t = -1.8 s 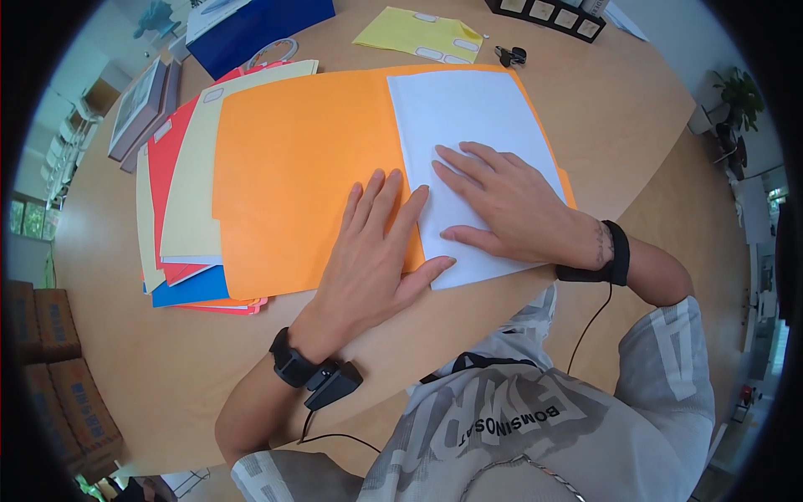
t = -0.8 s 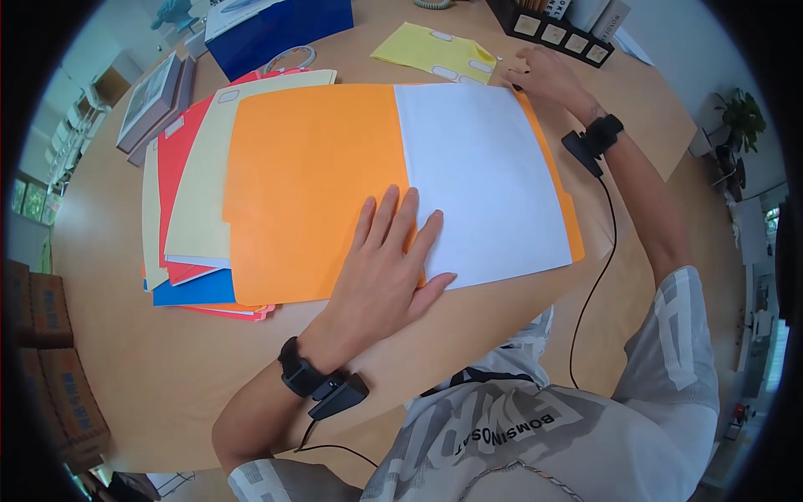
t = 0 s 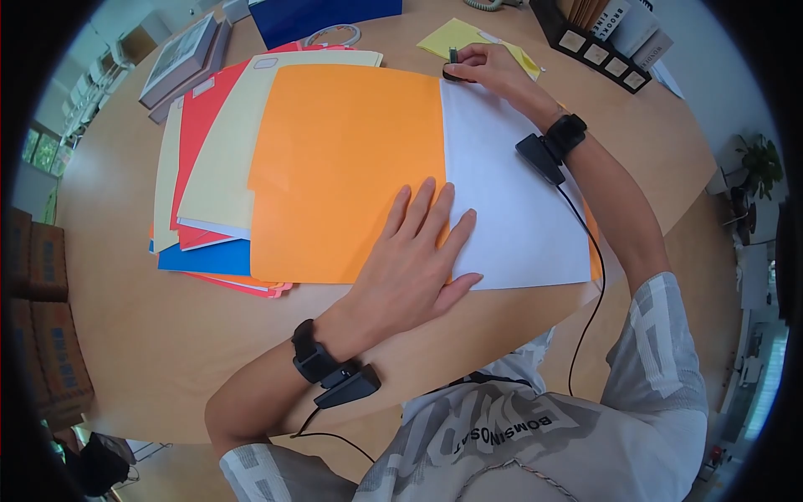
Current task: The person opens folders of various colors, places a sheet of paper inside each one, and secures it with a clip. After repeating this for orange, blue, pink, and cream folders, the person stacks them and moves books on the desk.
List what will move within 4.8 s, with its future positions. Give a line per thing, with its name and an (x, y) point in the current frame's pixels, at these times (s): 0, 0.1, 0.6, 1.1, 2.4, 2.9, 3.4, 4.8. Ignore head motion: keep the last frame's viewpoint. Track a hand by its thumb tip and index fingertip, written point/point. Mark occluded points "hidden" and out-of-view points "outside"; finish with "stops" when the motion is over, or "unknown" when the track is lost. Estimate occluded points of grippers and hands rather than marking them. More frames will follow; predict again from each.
orange folder: (414, 173) (414, 173) (414, 173) (414, 173) (543, 182) (520, 195) stops
black clip-like staple remover: (453, 67) (458, 65) (553, 86) hidden (600, 130) stops
left hand: (471, 274)/(468, 215) (471, 275)/(468, 216) (471, 275)/(470, 216) (469, 275)/(465, 216) (496, 280)/(502, 222) (478, 275)/(486, 219) (476, 274)/(484, 220) (183, 196)/(165, 183)
right hand: (444, 70)/(452, 66) (449, 69)/(456, 64) (550, 88)/(551, 82) (573, 103)/(574, 93) (620, 107)/(607, 95) (514, 88)/(488, 67) (489, 122)/(458, 102) (504, 101)/(480, 106)

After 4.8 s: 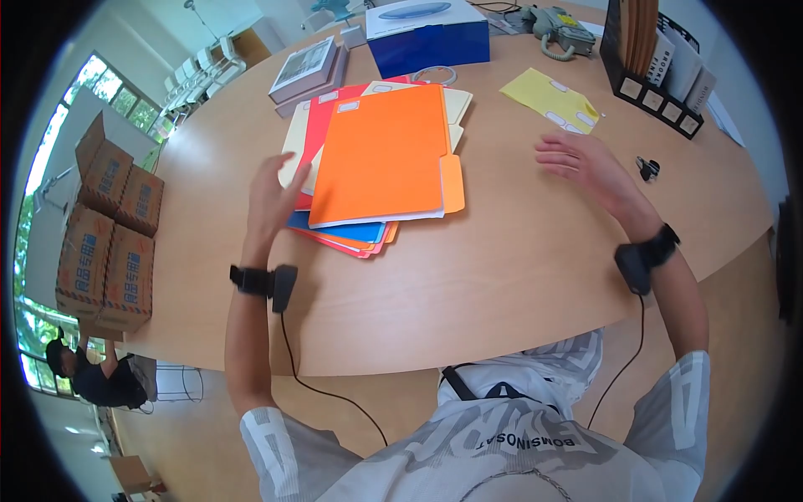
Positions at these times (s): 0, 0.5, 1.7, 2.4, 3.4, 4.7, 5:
orange folder: (384, 153) (382, 155) (411, 167) (420, 166) (441, 127) (458, 127) (454, 125)
stack of colored folders: (364, 173) (372, 174) (405, 197) (415, 184) (424, 76) (454, 101) (457, 129)
left hand: (308, 169)/(291, 159) (311, 146)/(297, 177) (358, 152)/(339, 166) (366, 145)/(341, 140) (355, 128)/(331, 99) (361, 155)/(356, 135) (369, 119)/(378, 135)
right hand: (556, 135)/(542, 141) (427, 137)/(434, 125) (473, 168)/(488, 150) (483, 165)/(498, 151) (517, 106)/(514, 69) (542, 135)/(532, 113) (525, 103)/(516, 101)

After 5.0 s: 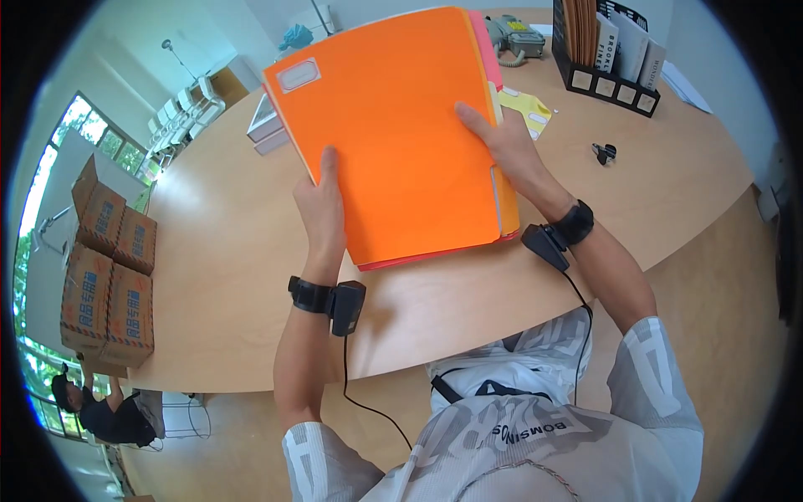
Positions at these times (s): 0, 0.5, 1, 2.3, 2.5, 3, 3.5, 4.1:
orange folder: (399, 144) (402, 183) (400, 183) (537, 97) stops
stack of colored folders: (404, 148) (405, 190) (404, 190) (544, 97) stops
pair of white books with anchor cover: (641, 55) (641, 55) (641, 55) (640, 53) (646, 58) (690, 90) (676, 128) (676, 136)
white Brooklyn Finest book: (606, 44) (606, 44) (606, 44) (606, 44) (606, 44) (606, 44) (608, 49) (669, 108)
left hand: (329, 150)/(341, 163) (351, 173)/(353, 195) (350, 187)/(314, 190) (634, 70)/(628, 57) (644, 57)/(638, 48) (700, 92)/(701, 82) (623, 38)/(603, 21) (702, 80)/(694, 68)
right hand: (456, 115)/(455, 114) (445, 152)/(450, 159) (451, 170)/(451, 158) (638, 59)/(638, 58) (640, 48)/(641, 47) (706, 94)/(702, 98) (699, 131)/(692, 141) (699, 132)/(693, 143)

